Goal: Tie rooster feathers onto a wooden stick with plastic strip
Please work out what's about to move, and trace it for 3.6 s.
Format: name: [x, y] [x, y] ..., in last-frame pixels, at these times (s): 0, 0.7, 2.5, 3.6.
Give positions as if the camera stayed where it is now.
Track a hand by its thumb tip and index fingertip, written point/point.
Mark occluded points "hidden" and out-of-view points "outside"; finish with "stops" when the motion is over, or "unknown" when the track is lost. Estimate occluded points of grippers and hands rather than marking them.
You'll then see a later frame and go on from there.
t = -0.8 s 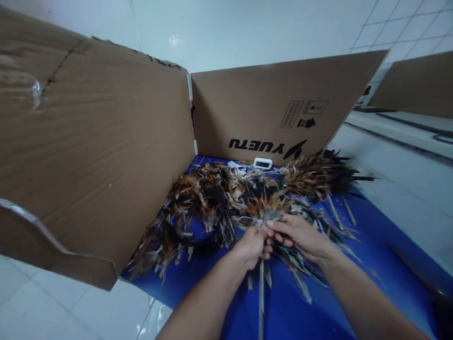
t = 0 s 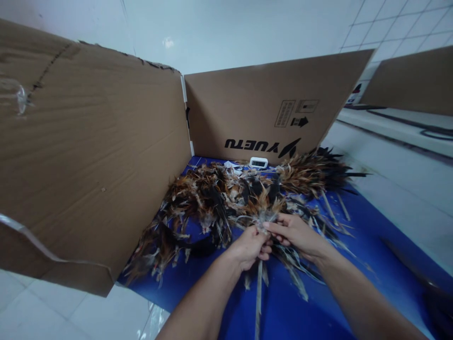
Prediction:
wooden stick with tied feathers (feather duster): [263, 224] [265, 223] [277, 226] [292, 231]
white plastic strip: [304, 270] [307, 270] hidden [392, 300]
right hand: [262, 226]/[266, 228] [264, 224]/[270, 228] [271, 226]/[267, 229] [281, 216]/[271, 225]

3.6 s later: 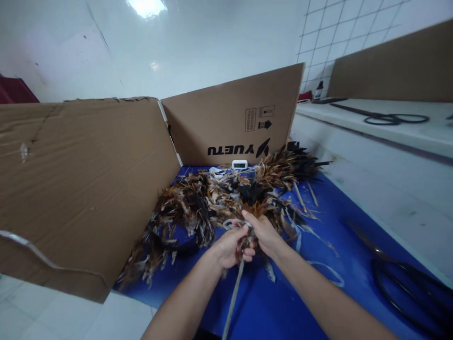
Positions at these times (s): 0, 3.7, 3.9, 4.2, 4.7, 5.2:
wooden stick with tied feathers (feather duster): [251, 222] hidden [247, 232] stops
white plastic strip: [319, 264] hidden hidden [265, 258] [268, 258] [271, 259]
right hand: [242, 210]/[237, 220] [169, 194]/[169, 194] [174, 197]/[175, 196] [193, 202]/[189, 203] [188, 224]/[187, 227] [187, 195]/[190, 196]

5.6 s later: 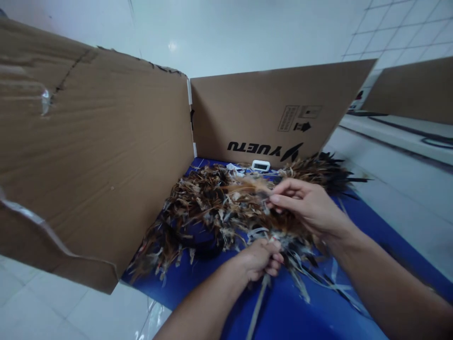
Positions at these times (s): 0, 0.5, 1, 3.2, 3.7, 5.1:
wooden stick with tied feathers (feather duster): [277, 238] [276, 235] [282, 239] [273, 240] [278, 239] [282, 249]
white plastic strip: [333, 285] [320, 277] [373, 295] hidden [322, 277] [349, 287]
brown rooster feather: [251, 191] [318, 221] [297, 233] hidden hidden hidden
brown rooster feather: hidden hidden hidden [206, 198] [241, 187] hidden
left hand: [285, 243]/[279, 251] [288, 238]/[277, 248] [290, 239]/[288, 256] [278, 250]/[280, 254] [280, 245]/[277, 252] [297, 257]/[289, 258]
right hand: [270, 199]/[271, 193] [308, 240]/[308, 243] [288, 243]/[295, 253] [209, 198]/[207, 195] [249, 187]/[247, 187] [281, 242]/[284, 251]

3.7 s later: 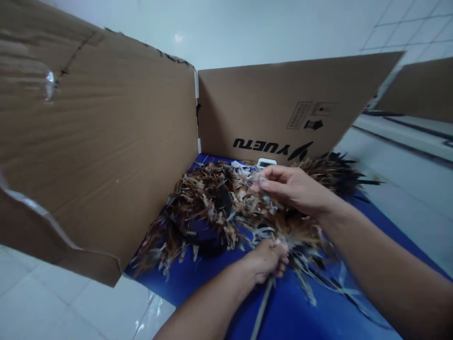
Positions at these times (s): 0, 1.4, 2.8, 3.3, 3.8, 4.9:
wooden stick with tied feathers (feather duster): [286, 240] [290, 251] [287, 249] [286, 249] [298, 253] [414, 301]
white plastic strip: [333, 281] [363, 294] [359, 292] [358, 290] [356, 288] hidden
left hand: [287, 246]/[284, 253] [306, 259]/[296, 260] [294, 249]/[289, 261] [290, 256]/[287, 262] [311, 260]/[303, 275] [419, 326]/[369, 333]
right hand: [261, 185]/[258, 185] [290, 243]/[293, 253] [282, 230]/[281, 228] [243, 243]/[237, 238] [249, 224]/[252, 236] [362, 282]/[338, 291]

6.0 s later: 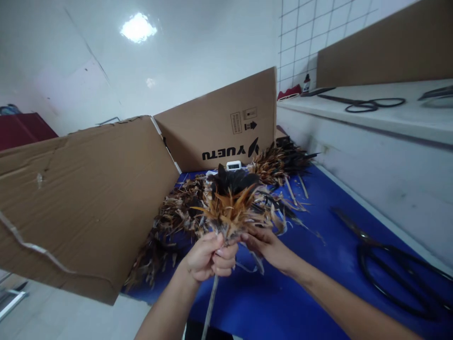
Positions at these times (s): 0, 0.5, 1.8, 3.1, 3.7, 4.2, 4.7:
wooden stick with tied feathers (feather duster): [228, 225] [243, 231] [243, 220] [252, 220] [256, 221] stops
white plastic strip: [253, 263] [257, 270] [258, 271] [259, 265] stops
left hand: [224, 237]/[231, 245] [238, 246]/[236, 259] [233, 239]/[236, 238] [244, 239]/[241, 224] [242, 242]/[244, 224] [246, 241]/[245, 223] [248, 237]/[249, 233]
right hand: [242, 237]/[241, 243] [240, 241]/[252, 252] [247, 241]/[244, 251] [250, 233]/[249, 245] [252, 235]/[260, 248] [252, 233]/[262, 247] [253, 233]/[253, 244]

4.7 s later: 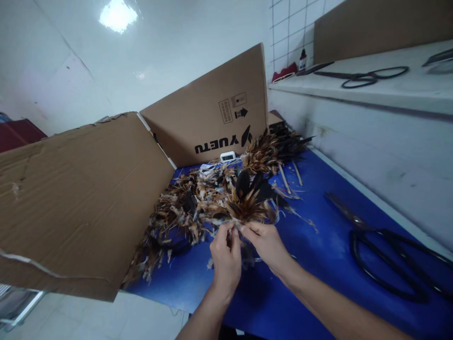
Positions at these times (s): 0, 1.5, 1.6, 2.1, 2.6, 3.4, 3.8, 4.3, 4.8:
left hand: [235, 231]/[236, 227] [237, 235]/[236, 218] [238, 235]/[238, 218] [236, 226]/[236, 224] [237, 223]/[240, 233] [237, 224]/[243, 220] [241, 222]/[244, 224] [238, 226]/[242, 223] [237, 219]/[243, 224]
right hand: [240, 226]/[241, 238] [242, 226]/[239, 225] [241, 225]/[237, 223] [242, 226]/[240, 227] [241, 224]/[242, 226] [241, 222]/[238, 220] [241, 223]/[238, 226] [242, 223]/[240, 229] [241, 223]/[243, 232]

